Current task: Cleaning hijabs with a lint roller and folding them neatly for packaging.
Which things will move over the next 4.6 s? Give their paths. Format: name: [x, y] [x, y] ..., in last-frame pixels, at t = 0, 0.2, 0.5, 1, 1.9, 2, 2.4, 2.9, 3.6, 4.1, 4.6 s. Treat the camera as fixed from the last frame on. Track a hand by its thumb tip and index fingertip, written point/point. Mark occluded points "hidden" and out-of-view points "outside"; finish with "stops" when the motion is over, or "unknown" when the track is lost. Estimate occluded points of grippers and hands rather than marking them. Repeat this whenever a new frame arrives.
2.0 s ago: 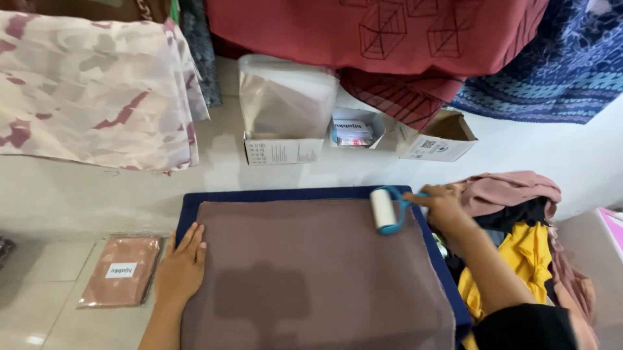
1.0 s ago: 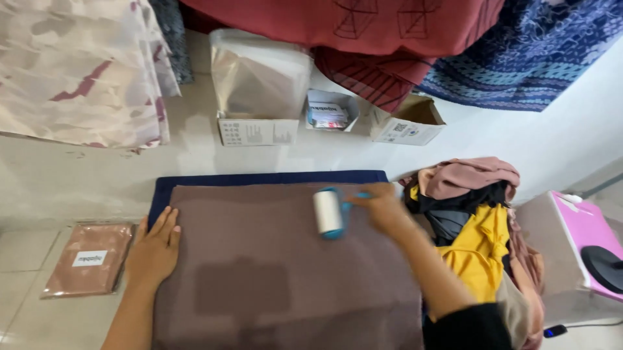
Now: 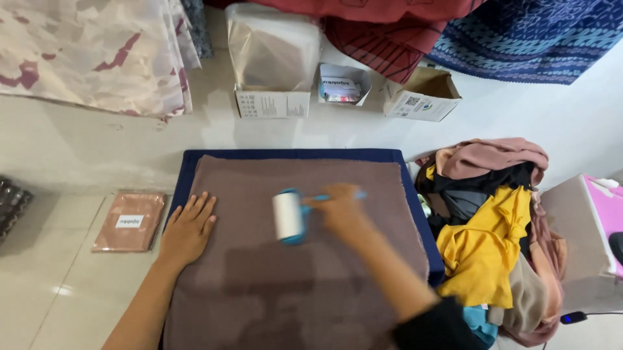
blue lint roller with white roll: [295, 214] [376, 214] [377, 208] [278, 244] [407, 231] [393, 202] [385, 178] [390, 175] [414, 259] [376, 164] [364, 207]
left hand: [213, 218]/[214, 198] [217, 218]/[218, 199] [210, 220]/[209, 198] [208, 240]/[208, 218] [215, 238]/[210, 215] stops
right hand: [327, 214]/[308, 205] [407, 213]/[389, 206] [410, 211]/[405, 206] [305, 239]/[288, 232] [417, 248]/[419, 234] [403, 215]/[404, 205] [395, 186]/[395, 184] [400, 186]/[398, 180] [433, 280]/[430, 259] [383, 173]/[385, 167] [378, 217]/[379, 209]

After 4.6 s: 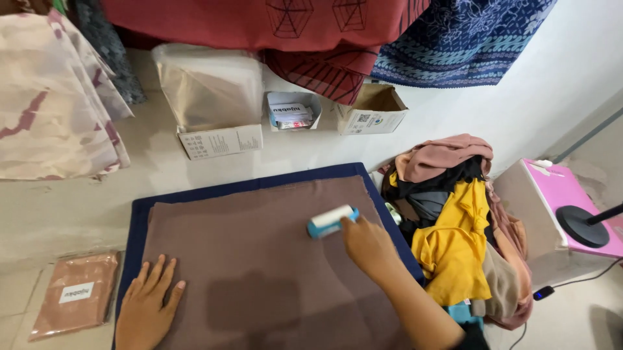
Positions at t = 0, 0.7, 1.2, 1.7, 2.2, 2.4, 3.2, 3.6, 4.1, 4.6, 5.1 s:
blue lint roller with white roll: [334, 223] [373, 170] [379, 95] [403, 109] stops
mauve-brown hijab: [268, 274] [268, 274] [268, 274] [268, 274] [268, 274] [268, 274] [290, 335] [292, 330] [288, 345] [284, 332] [302, 335]
left hand: [182, 286]/[171, 261] [181, 289]/[170, 263] [180, 289]/[168, 265] [162, 262]/[156, 250] [161, 212]/[154, 211] [154, 214]/[147, 211] [90, 345]/[96, 339] outside outside/[131, 340] [159, 310]/[152, 300] outside
right hand: [349, 230]/[349, 222] [410, 185]/[398, 166] [401, 102]/[395, 96] [402, 165]/[402, 163] [361, 183]/[360, 172] [358, 181]/[358, 178] [428, 250]/[425, 247] [436, 311]/[431, 308] [410, 263]/[409, 245] [397, 251]/[395, 247] [488, 237]/[486, 232]

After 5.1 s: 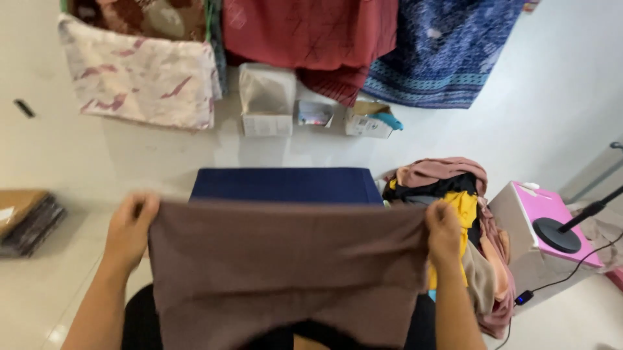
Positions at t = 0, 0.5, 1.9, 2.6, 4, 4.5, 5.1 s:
mauve-brown hijab: [290, 264] [294, 207] [285, 238] [294, 221] [283, 227] [286, 231] [286, 223]
left hand: [152, 202]/[157, 204] [191, 131]/[184, 137] [262, 201]/[259, 187] [264, 203]/[258, 186] [256, 199]/[250, 184] [222, 197]/[213, 186] [229, 208]/[227, 192]
right hand: [429, 211]/[428, 207] [403, 143]/[405, 146] [305, 205]/[303, 193] [360, 219]/[357, 205] [333, 195]/[335, 182] [343, 192]/[353, 179] [358, 202]/[373, 195]

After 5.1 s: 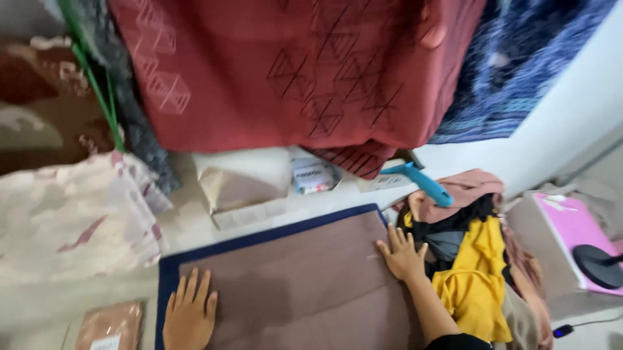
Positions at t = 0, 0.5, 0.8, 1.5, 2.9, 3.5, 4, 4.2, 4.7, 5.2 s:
blue lint roller with white roll: [417, 178] [417, 178] [396, 157] [318, 329] [412, 181] stops
mauve-brown hijab: [297, 297] [301, 317] [301, 317] [301, 317] [301, 317] [298, 312] [298, 318] [301, 311] stops
left hand: [215, 298]/[205, 273] [207, 299]/[194, 279] [222, 329]/[211, 303] [234, 344]/[225, 318] outside/[219, 327] [209, 285]/[206, 286] [193, 296]/[191, 287] [181, 250]/[178, 247] [181, 321]/[187, 310] [192, 335]/[189, 318]
right hand: [378, 244]/[390, 226] [442, 175]/[449, 166] [410, 171]/[415, 158] [352, 317]/[334, 321] [385, 280]/[380, 276] [330, 294]/[335, 271] [385, 249]/[382, 242] [385, 207]/[385, 203] [391, 265]/[386, 258] [398, 268]/[389, 261]

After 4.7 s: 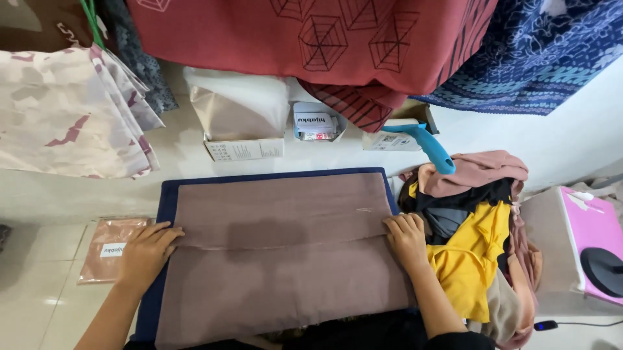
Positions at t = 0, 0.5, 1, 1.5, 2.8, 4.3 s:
mauve-brown hijab: [284, 253] [285, 252] [284, 252] [284, 261] [296, 264] [295, 253]
left hand: [175, 241]/[181, 233] [183, 255]/[183, 240] [241, 215]/[240, 197] [217, 219]/[201, 200] [170, 332]/[165, 334] [133, 247]/[133, 269]
right hand: [387, 226]/[384, 219] [394, 231]/[386, 223] [293, 211]/[292, 190] [342, 211]/[349, 189] [418, 295]/[422, 298] [456, 217]/[447, 219]

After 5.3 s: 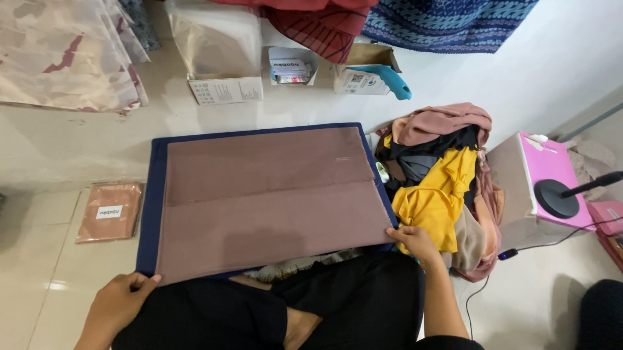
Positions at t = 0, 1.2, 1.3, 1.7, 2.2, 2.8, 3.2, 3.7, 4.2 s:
mauve-brown hijab: [271, 198] [267, 189] [267, 189] [265, 185] [267, 166] [264, 163] [258, 169] [257, 171] [266, 163]
left hand: [156, 277]/[149, 297] [187, 274]/[185, 249] [180, 274]/[184, 250] [157, 253]/[161, 251] [145, 174]/[148, 177] [170, 144]/[167, 149] [165, 151]/[157, 155] [165, 152]/[158, 155] [167, 143]/[159, 144]
right hand: [390, 231]/[398, 239] [355, 242]/[348, 215] [364, 238]/[349, 215] [373, 230]/[354, 211] [374, 161]/[376, 157] [349, 131]/[353, 133] [349, 138]/[352, 138] [349, 139]/[353, 138] [353, 135]/[357, 135]

